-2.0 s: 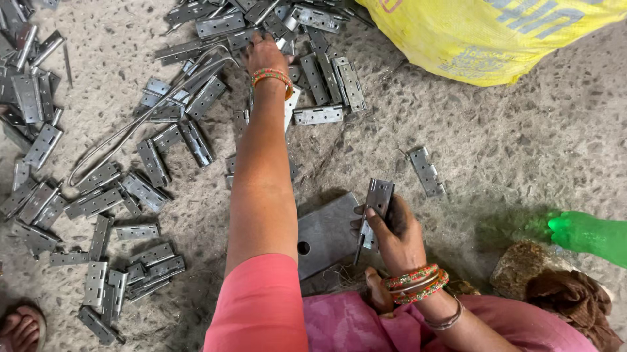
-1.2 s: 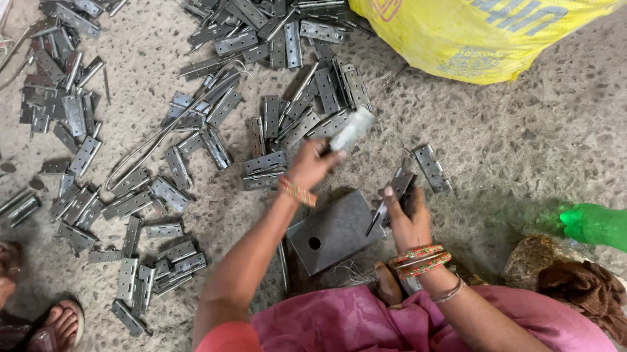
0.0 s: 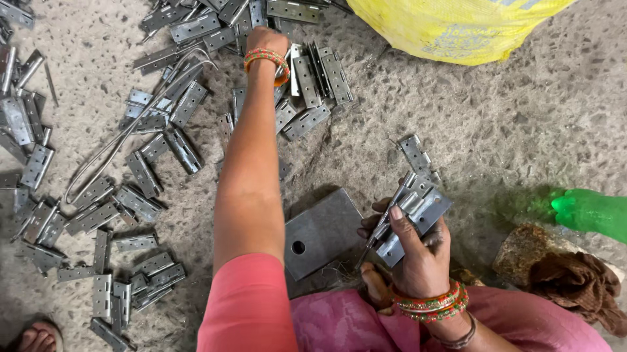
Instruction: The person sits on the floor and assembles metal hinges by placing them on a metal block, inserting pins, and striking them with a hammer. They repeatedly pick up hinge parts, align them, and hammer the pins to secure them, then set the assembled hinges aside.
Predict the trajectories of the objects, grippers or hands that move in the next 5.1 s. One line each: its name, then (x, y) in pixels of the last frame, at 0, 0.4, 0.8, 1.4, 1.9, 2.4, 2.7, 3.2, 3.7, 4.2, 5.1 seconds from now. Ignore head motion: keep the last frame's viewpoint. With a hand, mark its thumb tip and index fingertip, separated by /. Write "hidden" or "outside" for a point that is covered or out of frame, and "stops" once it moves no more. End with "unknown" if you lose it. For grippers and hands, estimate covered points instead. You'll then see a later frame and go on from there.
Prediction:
stack of metal hinges: (411, 217) (408, 212) (415, 202) (436, 228) (416, 203) (404, 214) (406, 221) (417, 220) (473, 190) (478, 196) (462, 187)
grey steel hinge: (292, 59) (314, 113) (345, 166) hidden hidden hidden hidden hidden hidden hidden hidden
shiny steel hinge: hidden hidden hidden hidden (284, 106) (345, 233) (221, 291) stops
left hand: (281, 36)/(278, 40) (305, 139)/(305, 129) (353, 171)/(357, 146) (289, 11)/outside (295, 112)/(294, 105) (315, 72)/(320, 57) (297, 28)/(302, 16) (306, 44)/(309, 46) (282, 134)/(292, 115) (209, 122)/(204, 121) (252, 168)/(246, 155)
right hand: (396, 212)/(392, 201) (397, 204)/(395, 192) (412, 200)/(407, 177) (409, 225)/(409, 209) (395, 198)/(400, 188) (387, 222)/(384, 208) (386, 219)/(382, 215) (399, 211)/(396, 204) (457, 178)/(474, 174) (462, 179)/(461, 178) (447, 171)/(451, 169)

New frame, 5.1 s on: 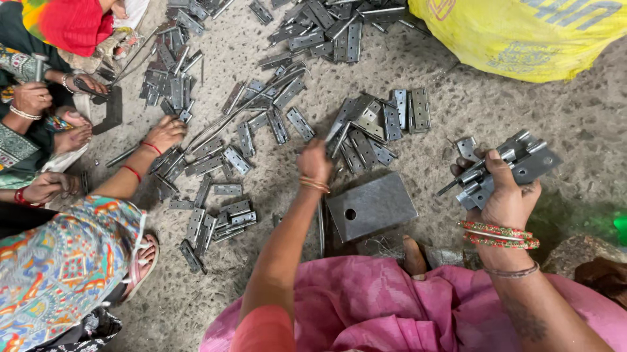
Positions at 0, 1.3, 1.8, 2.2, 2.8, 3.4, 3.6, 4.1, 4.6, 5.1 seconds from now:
stack of metal hinges: (507, 168) (507, 168) (533, 173) (510, 178) (505, 163) (510, 163) (499, 164) (500, 166) (521, 170) (520, 171)
steel hinge with protruding pin: (277, 125) (277, 125) (277, 125) (277, 125) (277, 125) (277, 125) (277, 125) (277, 125) (277, 127) (305, 158)
shiny steel hinge: (285, 232) (285, 232) (285, 232) (285, 232) (285, 232) (286, 230) (303, 215) (409, 196) hidden hidden
grey steel hinge: (300, 123) (317, 164) (348, 138) hidden hidden hidden hidden hidden hidden hidden
left hand: (324, 154)/(322, 143) (313, 171)/(297, 173) (344, 147)/(339, 135) (350, 249)/(347, 235) (298, 229)/(285, 222) (294, 224)/(280, 221) (316, 206)/(299, 197) (442, 174)/(440, 155) (279, 133)/(266, 133) (301, 173)/(304, 171)
right hand: (494, 152)/(499, 153) (496, 151)/(501, 150) (523, 150)/(526, 154) (529, 148)/(533, 148) (522, 137)/(513, 138) (499, 148)/(499, 149) (485, 148)/(487, 148) (509, 148)/(502, 142) (504, 155)/(514, 150) (510, 157)/(508, 153)

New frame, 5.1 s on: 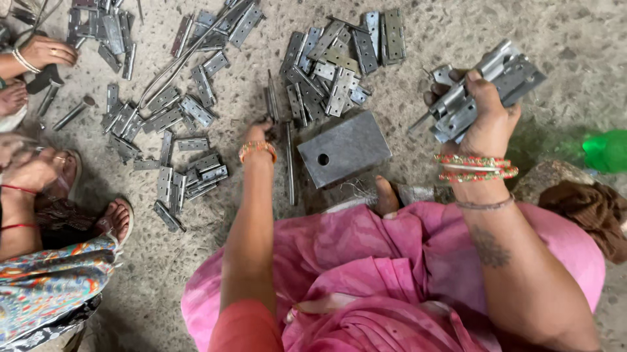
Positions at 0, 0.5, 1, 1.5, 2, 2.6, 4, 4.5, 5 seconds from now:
stack of metal hinges: (487, 91) (616, 88) (602, 102) (592, 103) (604, 103) (586, 102) (572, 97) (567, 98) (568, 94)
steel hinge with protruding pin: (271, 102) (347, 129) (358, 123) (366, 110) (352, 113) (352, 111) (351, 119) (345, 128) (351, 125)
left hand: (270, 118)/(272, 116) (332, 124)/(332, 117) (336, 128)/(339, 117) (336, 132)/(337, 116) (339, 134)/(333, 127) (338, 130)/(332, 125) (332, 132)/(330, 127) (335, 132)/(325, 131) (342, 131)/(332, 134)
right hand: (478, 76)/(476, 72) outside outside/(619, 64) outside/(618, 64) outside/(611, 66) (616, 66)/(590, 66) (623, 58)/(589, 62) (611, 56)/(580, 61) (592, 59)/(576, 58)

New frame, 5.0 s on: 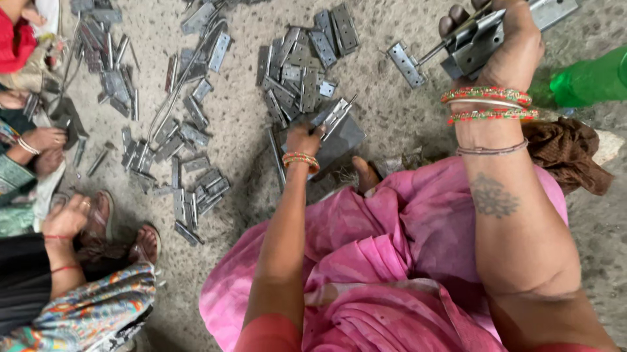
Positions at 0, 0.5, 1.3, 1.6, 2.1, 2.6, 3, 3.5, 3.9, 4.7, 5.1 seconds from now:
stack of metal hinges: (495, 34) (394, 69) (365, 146) (324, 127) (260, 156) (198, 228) (183, 299) outside hidden hidden hidden
steel hinge with protruding pin: (332, 117) (294, 110) hidden hidden hidden hidden hidden hidden hidden hidden hidden
left hand: (325, 125)/(318, 130) (284, 126)/(290, 133) (361, 176)/(354, 170) (327, 159)/(308, 134) (285, 165)/(270, 158) (219, 230)/(210, 216) (187, 304)/(187, 288) outside (202, 331)/(200, 324) (260, 151)/(273, 150) (279, 145)/(287, 144)
right hand: outside (391, 53)/(386, 53) (367, 132)/(356, 128) (324, 126)/(321, 122) (258, 172)/(260, 166) (190, 249)/(190, 235) (153, 297)/(157, 271) (271, 129)/(266, 108) (295, 130)/(294, 117) (363, 118)/(361, 97) (308, 77)/(317, 48)

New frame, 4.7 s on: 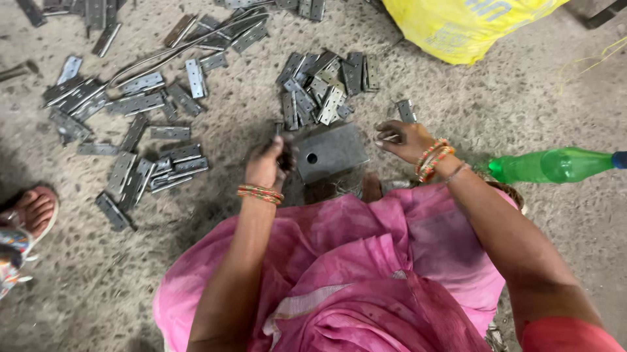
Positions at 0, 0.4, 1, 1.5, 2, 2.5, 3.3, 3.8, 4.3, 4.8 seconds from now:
dark steel hinge: hidden hidden (326, 116) (321, 123) (340, 147) (327, 148) (327, 158) (318, 160) (319, 159) (329, 154)
left hand: (278, 140)/(288, 144) (280, 145)/(286, 147) (295, 146)/(290, 143) (316, 155)/(306, 142) (309, 155)/(310, 156) (333, 170)/(333, 168) (309, 152)/(304, 133) (311, 156)/(302, 123) (315, 158)/(305, 135) (325, 180)/(315, 152)
right hand: (379, 145)/(378, 129) (331, 95)/(346, 76) (315, 102)/(321, 87) (313, 135)/(315, 115) (335, 148)/(336, 138) (332, 142)/(322, 145) (339, 146)/(336, 145) (319, 168)/(316, 157) (323, 162)/(323, 154) (336, 149)/(335, 134)

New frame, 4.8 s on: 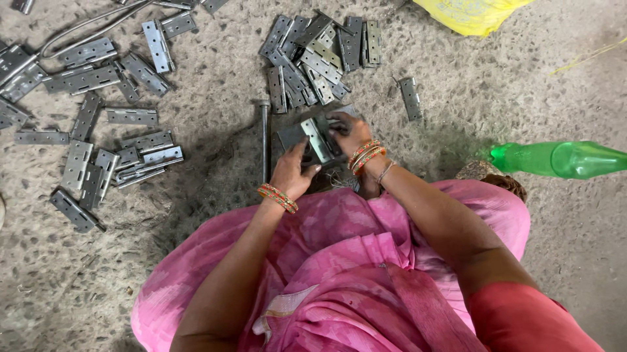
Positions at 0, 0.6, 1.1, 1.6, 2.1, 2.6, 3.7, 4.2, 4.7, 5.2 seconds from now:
dark steel hinge: (321, 139) (333, 133) (331, 136) (334, 135) (334, 135) (334, 135) (334, 135) (327, 139) (320, 129) (320, 129)
folded steel hinge: hidden hidden hidden hidden (321, 77) (312, 91) (283, 127) (258, 110) (325, 134) (335, 128)
left hand: (318, 167)/(307, 136) (318, 157)/(314, 144) (320, 149)/(315, 137) (320, 149)/(315, 137) (317, 144)/(313, 134) (308, 133)/(306, 128) (283, 146)/(275, 138) (270, 126)/(259, 120) (317, 163)/(310, 152) (325, 147)/(323, 143)
right hand: (329, 131)/(328, 114) (348, 107)/(347, 96) (333, 126)/(331, 110) (332, 86)/(338, 78) (321, 97)/(336, 64) (314, 90)/(311, 79) (343, 143)/(338, 128) (342, 142)/(337, 133) (328, 139)/(336, 132) (338, 136)/(337, 123)

